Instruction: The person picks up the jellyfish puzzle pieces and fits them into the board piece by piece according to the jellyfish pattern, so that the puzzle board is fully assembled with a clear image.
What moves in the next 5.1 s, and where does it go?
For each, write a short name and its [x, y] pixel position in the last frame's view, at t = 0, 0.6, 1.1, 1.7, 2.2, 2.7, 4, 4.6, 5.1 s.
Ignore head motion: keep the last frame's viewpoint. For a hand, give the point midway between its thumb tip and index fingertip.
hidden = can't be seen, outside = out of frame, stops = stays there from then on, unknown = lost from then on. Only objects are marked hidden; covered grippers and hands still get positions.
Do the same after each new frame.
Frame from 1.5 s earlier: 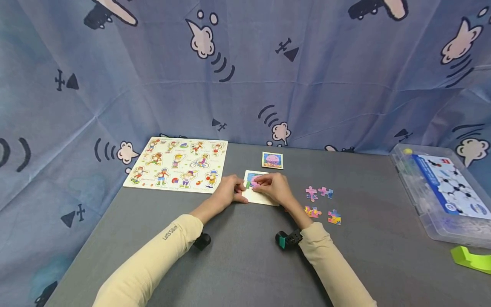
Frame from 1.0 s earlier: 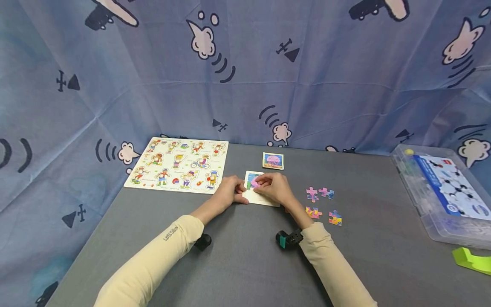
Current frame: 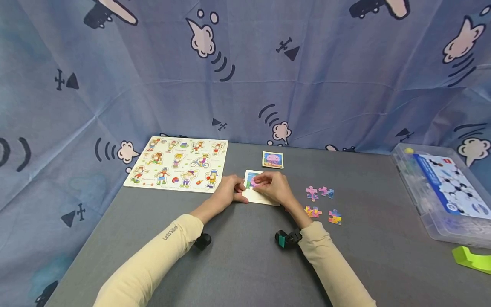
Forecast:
pink puzzle piece: [312, 193] [312, 193] [312, 193] [312, 193] [312, 193] [312, 193] [301, 188] [296, 186] [281, 185]
right hand: [262, 184] [269, 180] [288, 178] [311, 180] [322, 188] [322, 192] [313, 189] [308, 188] [292, 187]

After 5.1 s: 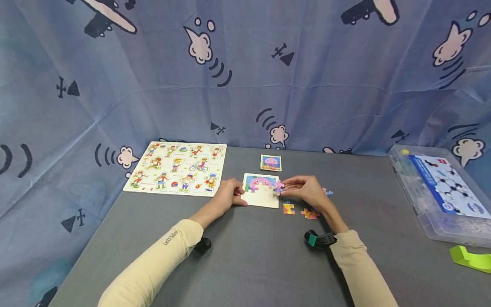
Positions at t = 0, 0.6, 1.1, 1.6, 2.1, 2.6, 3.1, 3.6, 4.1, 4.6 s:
pink puzzle piece: [278, 187] [265, 187] [261, 188] stops
right hand: [290, 189] [278, 189] [273, 189] [271, 190] [271, 190] [271, 188] [269, 188] [270, 185] [288, 180] [312, 182]

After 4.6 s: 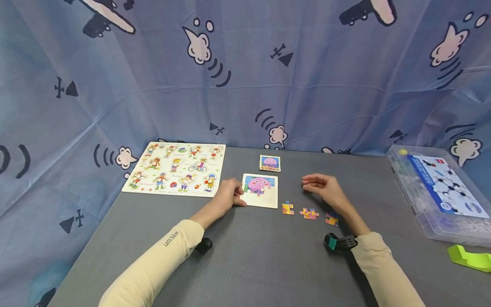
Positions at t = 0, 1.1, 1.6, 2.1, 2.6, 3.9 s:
pink and blue puzzle piece: hidden [324, 191] [320, 188] [308, 187] [291, 186] [269, 188]
right hand: [311, 182] [336, 190] [332, 187] [321, 186] [304, 185] [280, 189]

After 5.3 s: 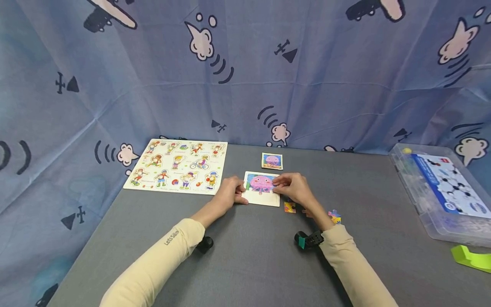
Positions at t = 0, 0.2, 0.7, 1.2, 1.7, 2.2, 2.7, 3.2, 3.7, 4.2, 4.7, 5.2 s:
yellow and orange corner puzzle piece: [290, 206] [290, 206] [290, 206] [290, 206] [288, 205] [288, 203] [287, 198] [275, 196] [262, 192] [255, 193] [250, 194] [250, 194]
right hand: [282, 186] [288, 186] [306, 203] [300, 205] [300, 204] [299, 204] [298, 200] [287, 197] [274, 195] [265, 195] [262, 195] [262, 193]

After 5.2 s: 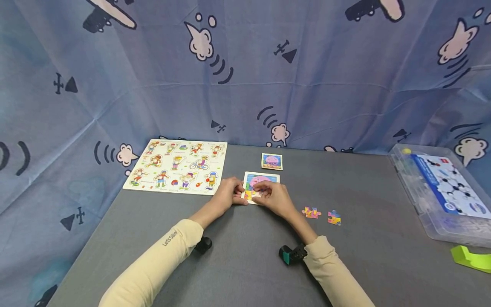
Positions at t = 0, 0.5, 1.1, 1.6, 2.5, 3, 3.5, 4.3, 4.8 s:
orange and pink puzzle piece: [311, 212] [311, 212] [311, 212] [311, 212] [311, 213] [311, 212] [306, 205] [299, 204] [284, 199]
right hand: [262, 193] [260, 193] [260, 194] [276, 186] [322, 208] [323, 211] [318, 204] [310, 203] [296, 198]

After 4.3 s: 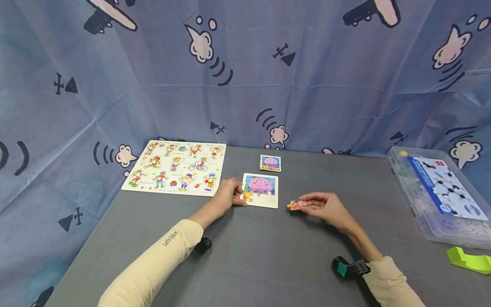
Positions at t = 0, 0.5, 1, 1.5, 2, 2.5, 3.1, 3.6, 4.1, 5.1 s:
orange and pink puzzle piece: [297, 205] [282, 200] [264, 196] [259, 197] stops
right hand: [308, 204] [294, 199] [276, 196] [270, 197] [270, 198] [270, 198] [270, 197] [289, 192] [325, 200] [343, 214]

